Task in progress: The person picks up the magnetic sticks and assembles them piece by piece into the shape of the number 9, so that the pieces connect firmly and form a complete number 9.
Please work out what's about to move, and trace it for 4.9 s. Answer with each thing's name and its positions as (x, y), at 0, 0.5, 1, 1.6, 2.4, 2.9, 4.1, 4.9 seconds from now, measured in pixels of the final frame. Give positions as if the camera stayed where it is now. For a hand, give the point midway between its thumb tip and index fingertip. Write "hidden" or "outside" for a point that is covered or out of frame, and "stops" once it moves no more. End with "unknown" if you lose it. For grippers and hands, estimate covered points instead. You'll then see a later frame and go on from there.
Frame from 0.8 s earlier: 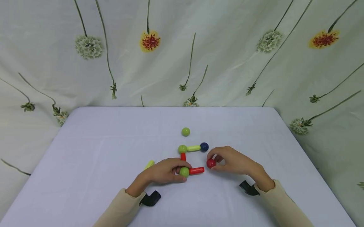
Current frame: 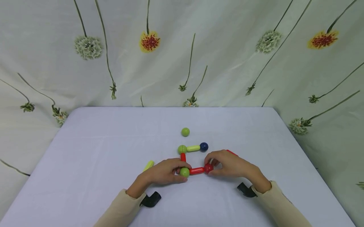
red magnetic stick: (231, 153) (231, 153) (231, 153) (232, 155) (232, 152) (233, 150) (229, 145) (213, 154)
right hand: (200, 169) (206, 163) (214, 155) (224, 152) (223, 150) (223, 148) (217, 144) (203, 152)

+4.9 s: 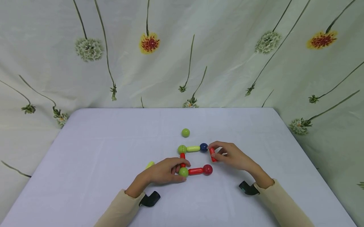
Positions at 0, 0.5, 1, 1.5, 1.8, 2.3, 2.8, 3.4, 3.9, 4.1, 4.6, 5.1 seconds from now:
red magnetic stick: (213, 154) (208, 157) (207, 157) stops
left hand: (181, 173) (181, 173) (182, 173) (182, 172) (182, 173) (182, 173) (182, 171) (181, 168) (181, 165) stops

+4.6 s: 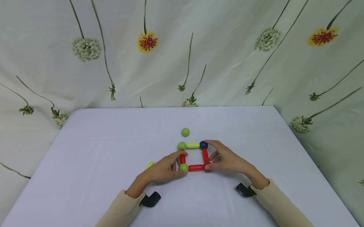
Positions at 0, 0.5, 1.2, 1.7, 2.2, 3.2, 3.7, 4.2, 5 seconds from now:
pink magnetic stick: hidden hidden (230, 158) (231, 158) (231, 157) (224, 167) (220, 173) (217, 178) (213, 180)
right hand: (197, 154) (208, 150) (218, 155) (220, 157) (221, 158) (212, 164) (208, 168) (205, 168) (202, 168)

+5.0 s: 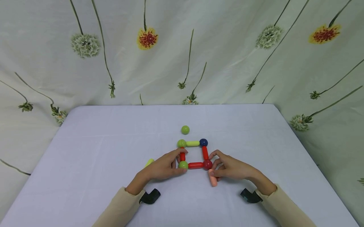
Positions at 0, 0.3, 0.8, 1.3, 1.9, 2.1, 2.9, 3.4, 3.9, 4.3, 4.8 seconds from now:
green magnetic ball: (185, 130) (185, 130) (185, 130) (185, 130) (185, 130) (185, 130) (185, 130) (185, 130) (187, 130) (190, 129) (199, 128)
right hand: (202, 166) (202, 166) (203, 168) (202, 168) (202, 166) (203, 158) (181, 129) (179, 130) (180, 131) (182, 130) (190, 129)

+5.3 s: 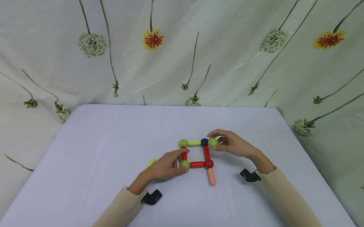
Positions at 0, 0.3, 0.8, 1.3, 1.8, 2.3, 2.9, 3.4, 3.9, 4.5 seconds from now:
red magnetic ball: (209, 164) (209, 162) (207, 159) stops
pink magnetic stick: (211, 177) (211, 174) (209, 171) stops
green magnetic ball: (213, 143) (217, 154) (216, 172) (214, 182) stops
right hand: (203, 143) (207, 156) (206, 174) (204, 185) (204, 187) (203, 187) (203, 185) (200, 181) (200, 177) (200, 161)

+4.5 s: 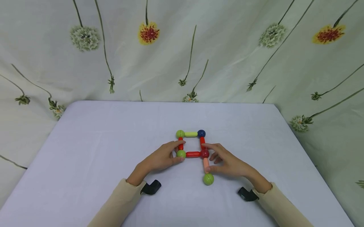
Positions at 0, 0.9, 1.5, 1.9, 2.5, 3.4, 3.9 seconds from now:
yellow-green magnetic stick: hidden (148, 159) (149, 163) (160, 165) (180, 165) (194, 179) hidden
left hand: (177, 151) (145, 159) (145, 163) (157, 164) (177, 166) (191, 180) unknown

